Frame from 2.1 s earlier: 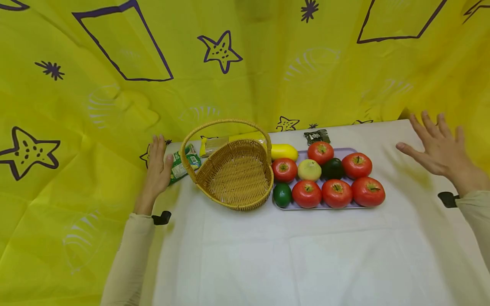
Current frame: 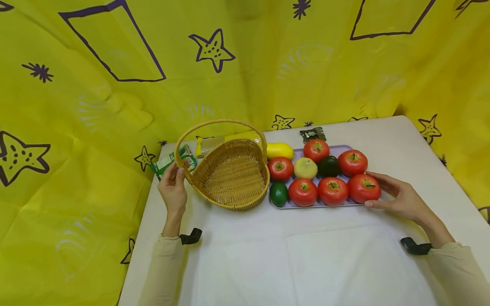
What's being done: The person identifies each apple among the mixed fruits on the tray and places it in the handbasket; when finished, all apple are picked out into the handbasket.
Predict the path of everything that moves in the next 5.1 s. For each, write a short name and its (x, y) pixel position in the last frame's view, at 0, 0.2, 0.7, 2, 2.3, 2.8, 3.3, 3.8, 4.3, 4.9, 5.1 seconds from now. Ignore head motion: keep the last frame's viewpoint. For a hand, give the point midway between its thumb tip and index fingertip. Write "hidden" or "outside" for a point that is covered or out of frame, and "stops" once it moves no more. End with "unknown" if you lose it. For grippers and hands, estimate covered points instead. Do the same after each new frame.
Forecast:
red apple: (364, 189) (364, 188) (367, 190) (358, 177) (343, 174) (313, 174) (284, 177) (263, 178) (251, 175) (231, 167) (228, 164)
right hand: (372, 189) (372, 190) (373, 189) (363, 175) (347, 173) (316, 171) (285, 176) (263, 177) (250, 173) (231, 166) (228, 163)

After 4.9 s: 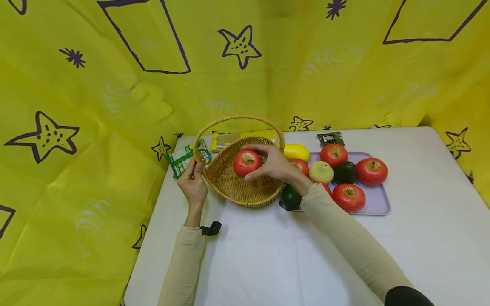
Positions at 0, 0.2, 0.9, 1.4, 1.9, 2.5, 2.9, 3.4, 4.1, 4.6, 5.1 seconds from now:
red apple: (247, 164) (244, 161) (234, 159) (233, 160) (233, 160) (234, 163) stops
right hand: (247, 163) (244, 160) (234, 159) (233, 160) (234, 160) (235, 163) (236, 163) (235, 163) (240, 158) (269, 169) (311, 175)

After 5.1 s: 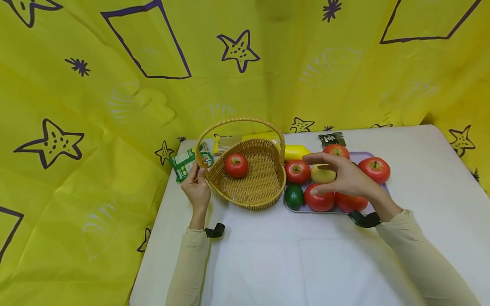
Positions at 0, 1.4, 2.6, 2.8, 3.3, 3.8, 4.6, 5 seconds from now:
red apple: (351, 202) (351, 202) (353, 199) (356, 194) (331, 184) (299, 176) (268, 165) (257, 161)
right hand: (312, 176) (354, 199) (354, 198) (355, 192) (332, 180) (300, 175) (267, 164) (255, 161)

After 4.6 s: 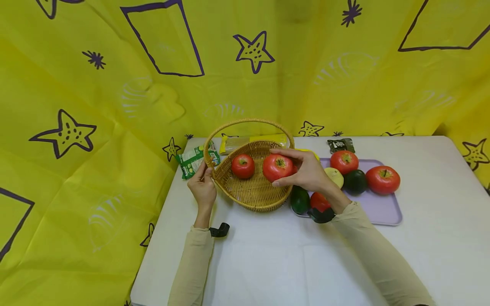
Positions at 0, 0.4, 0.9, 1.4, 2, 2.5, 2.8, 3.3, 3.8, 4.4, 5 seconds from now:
red apple: (278, 167) (266, 163) (262, 158) (260, 159) (260, 157) (260, 159) (260, 159) (264, 160) stops
right hand: (276, 167) (264, 162) (259, 158) (259, 159) (260, 157) (261, 159) (261, 158) (259, 159) (278, 172) (322, 188) (326, 203)

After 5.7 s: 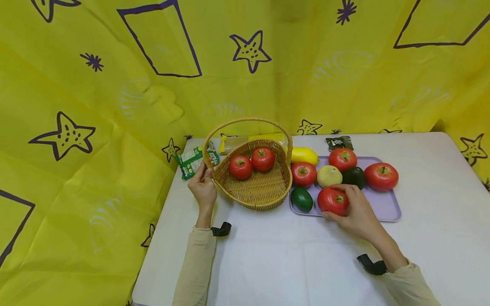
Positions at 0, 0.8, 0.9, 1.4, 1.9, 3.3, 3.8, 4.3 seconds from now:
red apple: (333, 201) (333, 198) (329, 197) (308, 185) (281, 180) (249, 174) (246, 178) (246, 184)
right hand: (332, 201) (336, 196) (335, 194) (311, 182) (285, 179) (252, 174) (248, 179) (247, 186)

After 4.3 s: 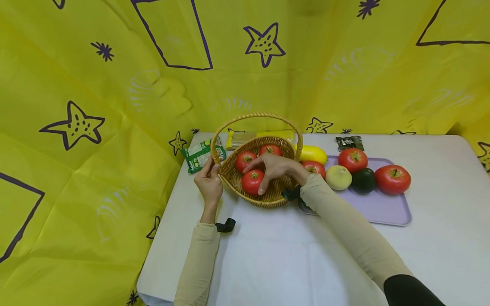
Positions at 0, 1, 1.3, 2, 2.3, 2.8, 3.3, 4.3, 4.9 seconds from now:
right hand: (254, 183) (258, 186) (259, 187) (258, 185) (267, 180) (315, 181) (372, 164) (393, 175) (402, 174)

